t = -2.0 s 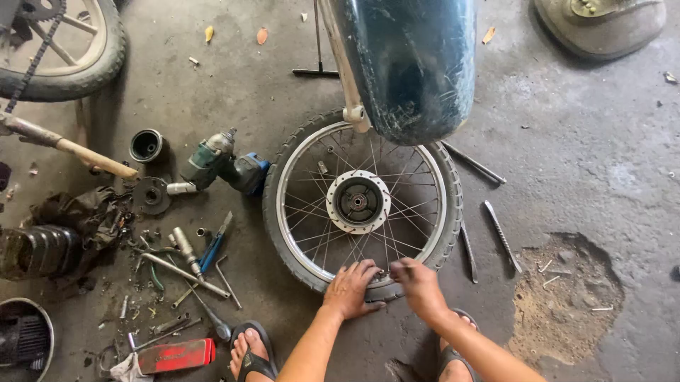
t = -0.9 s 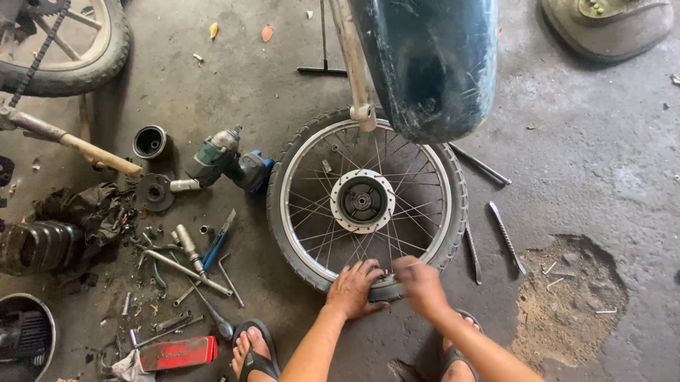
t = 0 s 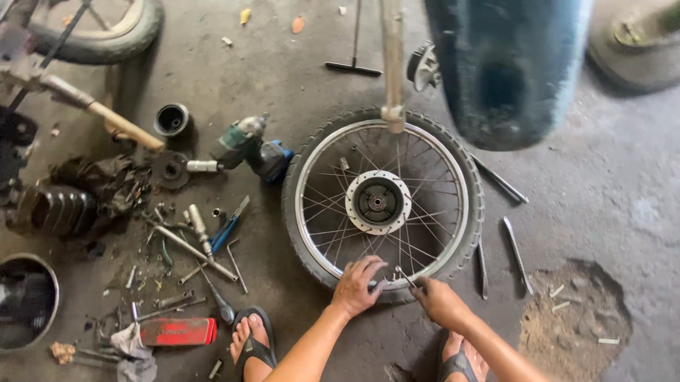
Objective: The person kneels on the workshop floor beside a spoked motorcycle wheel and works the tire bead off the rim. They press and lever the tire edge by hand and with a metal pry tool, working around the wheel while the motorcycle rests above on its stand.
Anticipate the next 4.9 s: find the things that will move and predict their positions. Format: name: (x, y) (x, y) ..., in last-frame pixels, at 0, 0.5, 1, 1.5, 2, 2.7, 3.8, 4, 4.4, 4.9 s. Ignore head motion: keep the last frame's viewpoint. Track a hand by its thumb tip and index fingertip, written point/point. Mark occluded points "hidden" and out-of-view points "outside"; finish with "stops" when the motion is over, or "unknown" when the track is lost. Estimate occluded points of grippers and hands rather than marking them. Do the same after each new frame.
metal wrench with socket end: (411, 283) (408, 270) (406, 275) (399, 270) (401, 271) (403, 269) stops
left hand: (385, 284)/(384, 263) (384, 277)/(371, 260) (385, 275)/(375, 269) (373, 274)/(367, 273) (384, 279)/(385, 264) (381, 280)/(385, 255) (381, 280)/(386, 256) (383, 279)/(387, 254) (386, 277)/(385, 256) (383, 278)/(382, 252)
right hand: (412, 289)/(415, 285) (414, 277)/(414, 267) (413, 288)/(405, 273) (414, 279)/(401, 264) (415, 280)/(402, 265) (416, 278)/(402, 263) (417, 277)/(403, 264) (418, 279)/(404, 266) (424, 276)/(403, 266) (424, 276)/(405, 266)

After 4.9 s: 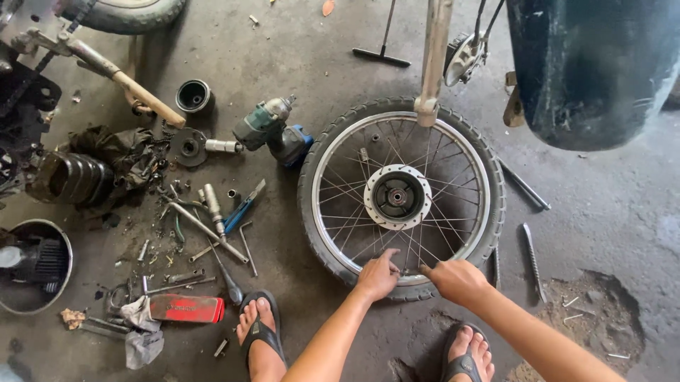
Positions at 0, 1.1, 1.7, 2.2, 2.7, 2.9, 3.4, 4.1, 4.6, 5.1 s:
left hand: (397, 276)/(397, 250) (406, 278)/(396, 270) (402, 280)/(393, 273) (397, 276)/(396, 271) (397, 277)/(397, 272) (400, 278)/(395, 275) (405, 280)/(392, 276) (403, 280)/(391, 274) (400, 281)/(400, 273) (401, 281)/(399, 275)
right hand: (440, 278)/(421, 266) (439, 275)/(420, 263) (437, 276)/(421, 268) (436, 273)/(421, 267) (437, 278)/(424, 271) (437, 278)/(427, 272) (438, 276)/(428, 272) (438, 276)/(431, 273) stops

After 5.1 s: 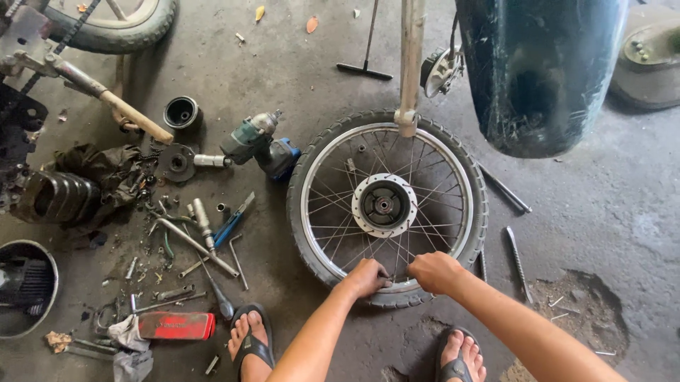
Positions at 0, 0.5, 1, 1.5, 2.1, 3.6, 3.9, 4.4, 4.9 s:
left hand: (390, 284)/(388, 278) (395, 285)/(386, 279) (395, 300)/(380, 282) (394, 300)/(382, 277) (395, 300)/(378, 280) (396, 298)/(387, 263) (391, 294)/(386, 257) (388, 294)/(378, 282) (399, 275)/(391, 272)
right hand: (426, 277)/(421, 278) (425, 277)/(418, 276) (425, 277)/(415, 277) (424, 276)/(420, 276) (425, 276)/(418, 276) (414, 313)/(415, 286) (414, 310)/(414, 286) (419, 300)/(415, 283) (412, 303)/(447, 253)

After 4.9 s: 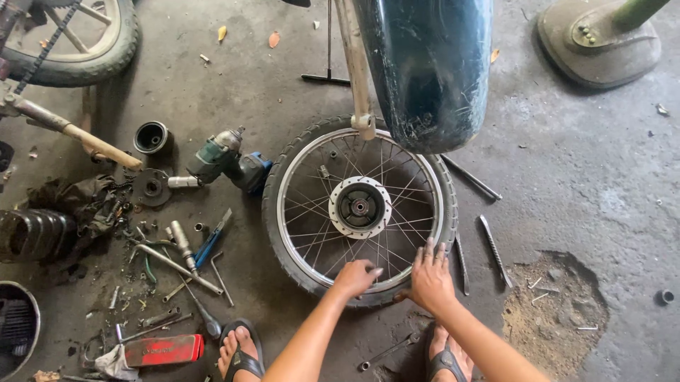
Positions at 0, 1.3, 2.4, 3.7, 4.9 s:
metal wrench with socket end: (387, 352) (387, 352) (387, 352) (398, 291) (396, 257)
left hand: (382, 271)/(374, 269) (379, 273)/(375, 277) (379, 265)/(373, 271) (384, 306)/(373, 266) (378, 309)/(369, 269)
right hand: (396, 297)/(424, 245) (397, 295)/(421, 247) (397, 296)/(423, 246) (405, 277)/(401, 283) (390, 255)/(390, 261)

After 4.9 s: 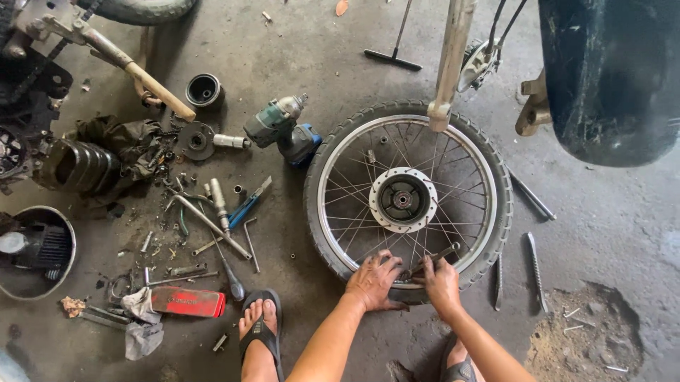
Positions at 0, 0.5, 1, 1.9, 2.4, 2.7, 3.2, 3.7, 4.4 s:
spoked motorcycle wheel with tire: (405, 201) (406, 198) (408, 200) (409, 201) (409, 217) (401, 224) (405, 225) (402, 224) (391, 234)
metal wrench with socket end: (433, 261) (434, 262) (436, 261) (438, 262) (449, 273) (453, 271) (455, 279) (453, 274) (456, 268)
left hand: (405, 310)/(401, 267) (401, 286)/(401, 267) (309, 182)/(309, 208) (319, 181)/(308, 204) (314, 212)/(306, 235) (305, 211)/(298, 231) (305, 162)/(305, 183) (346, 144)/(325, 164) (320, 164)/(304, 189)
right hand: (426, 257)/(424, 264) (424, 256)/(428, 266) (427, 257)/(425, 266) (433, 260)/(429, 267) (439, 276)/(441, 270) (446, 272)/(448, 275) (447, 280)/(446, 287) (446, 275)/(445, 280) (451, 272)/(454, 272)

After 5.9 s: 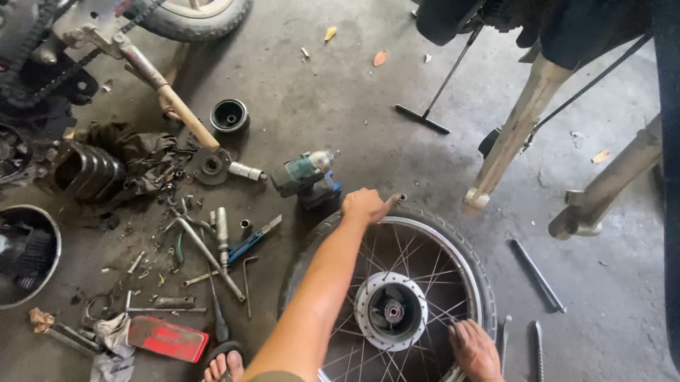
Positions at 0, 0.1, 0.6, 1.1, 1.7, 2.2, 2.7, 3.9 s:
metal wrench with socket end: (455, 327) (456, 328) (453, 328) (454, 328) (449, 330) (451, 333) (446, 335) (441, 334)
left hand: (401, 196)/(372, 205) (401, 199)/(373, 207) (408, 213)/(380, 211) (356, 218)/(345, 217) (282, 256)/(285, 275) (281, 259)/(287, 275) (285, 253)/(287, 268) (267, 296)/(280, 310)

